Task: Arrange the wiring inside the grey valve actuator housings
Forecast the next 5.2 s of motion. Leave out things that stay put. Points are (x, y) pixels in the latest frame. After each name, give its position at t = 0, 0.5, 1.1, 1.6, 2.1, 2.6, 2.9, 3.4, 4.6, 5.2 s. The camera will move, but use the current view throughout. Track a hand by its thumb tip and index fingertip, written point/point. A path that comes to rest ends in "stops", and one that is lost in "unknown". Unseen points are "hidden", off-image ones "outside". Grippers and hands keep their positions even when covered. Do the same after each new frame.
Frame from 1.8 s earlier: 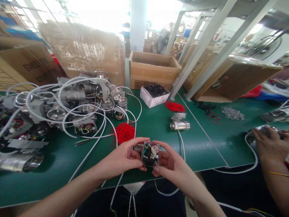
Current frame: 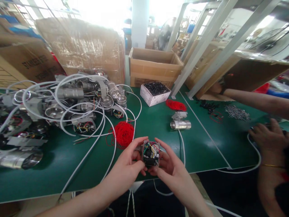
grey valve actuator with steel valve and cable: (150, 153) (150, 152) (148, 151) (147, 150) (151, 154) (155, 141) (166, 131) (164, 120) (172, 120) (172, 120)
grey valve actuator with steel valve and cable: (115, 91) (115, 91) (115, 91) (115, 91) (115, 91) (115, 91) (115, 91) (115, 91) (104, 89) (136, 94)
small black plastic part: hidden hidden hidden (158, 116) (170, 143) hidden hidden hidden hidden hidden
left hand: (145, 165)/(147, 140) (148, 169)/(147, 140) (145, 161)/(149, 140) (147, 158)/(148, 138) (150, 161)/(153, 143) (159, 152)/(155, 133) (173, 125)/(164, 122) (170, 113)/(166, 117) (117, 89)/(108, 83) (139, 59)/(143, 83)
right hand: (151, 167)/(155, 140) (162, 155)/(159, 138) (164, 91)/(163, 91) (158, 116)/(157, 114) (170, 146)/(168, 146) (173, 145)/(171, 141) (166, 153)/(163, 149) (170, 146)/(169, 152) (129, 123)/(133, 125) (124, 110)/(134, 105)

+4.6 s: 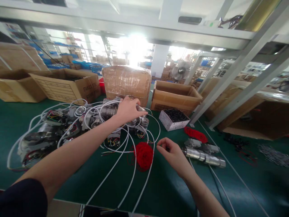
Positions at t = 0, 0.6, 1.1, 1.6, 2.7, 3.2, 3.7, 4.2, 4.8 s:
grey valve actuator with steel valve and cable: (137, 112) (167, 122) (197, 137) (197, 196) (179, 175) (177, 176) (178, 177) (176, 174) (176, 172)
small black plastic part: hidden hidden hidden hidden (200, 167) (180, 173) hidden hidden hidden
left hand: (147, 113)/(140, 107) (176, 99)/(174, 113) (169, 153)/(158, 157) unknown
right hand: (156, 145)/(157, 147) (157, 133)/(164, 130) (228, 147)/(198, 153) (208, 215)/(210, 211) (202, 170)/(198, 167) (185, 175)/(181, 179) (184, 172)/(183, 179) (188, 175)/(182, 178) (186, 183)/(178, 180)

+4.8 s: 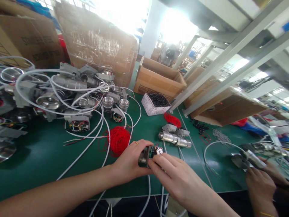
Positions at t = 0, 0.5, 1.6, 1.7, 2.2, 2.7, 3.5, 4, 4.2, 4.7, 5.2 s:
grey valve actuator with steel valve and cable: (149, 157) (152, 160) (151, 161) (151, 162) (152, 163) (151, 158) (153, 159) (154, 162) stops
thin red rubber sealing ring: hidden hidden hidden hidden hidden (125, 128) (163, 176) (159, 159) stops
left hand: (155, 170)/(155, 150) (154, 176)/(154, 149) (156, 175)/(155, 151) (156, 177)/(155, 152) (155, 182)/(153, 153) (155, 177)/(153, 149) (153, 178)/(155, 149) (156, 165)/(155, 151) (155, 160)/(156, 150) (153, 154)/(156, 149) (151, 154)/(156, 150)
right hand: (157, 170)/(149, 166) (167, 150)/(163, 148) (167, 165)/(161, 162) (165, 169)/(158, 163) (145, 134)/(142, 134) (128, 126)/(128, 128) (168, 168)/(170, 176) (162, 152)/(163, 158) (160, 150)/(162, 157) (159, 148)/(160, 155) (159, 148)/(160, 155)

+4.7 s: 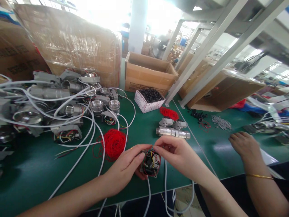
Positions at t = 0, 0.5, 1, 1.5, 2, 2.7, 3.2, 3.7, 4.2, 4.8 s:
left hand: (146, 155)/(152, 149) (145, 155)/(152, 149) (145, 150)/(151, 148) (149, 149)/(150, 154) (149, 149)/(150, 153) (149, 150)/(152, 152) (148, 167)/(151, 145) (149, 165)/(151, 143) (149, 165)/(151, 143) (149, 168)/(151, 143)
right hand: (153, 147)/(155, 154) (153, 148)/(156, 154) (156, 150)/(156, 155) (150, 149)/(150, 151) (151, 149)/(152, 153) (159, 156)/(159, 156) (156, 164)/(152, 152) (162, 171)/(155, 173) (160, 171)/(157, 178) (158, 172)/(158, 181)

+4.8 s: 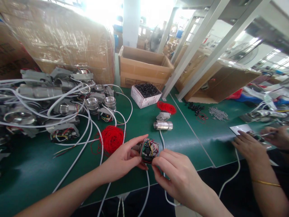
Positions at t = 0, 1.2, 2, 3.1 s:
right hand: (155, 163)/(156, 172) (157, 166)/(158, 175) (155, 141)/(153, 144) (157, 145)/(158, 149)

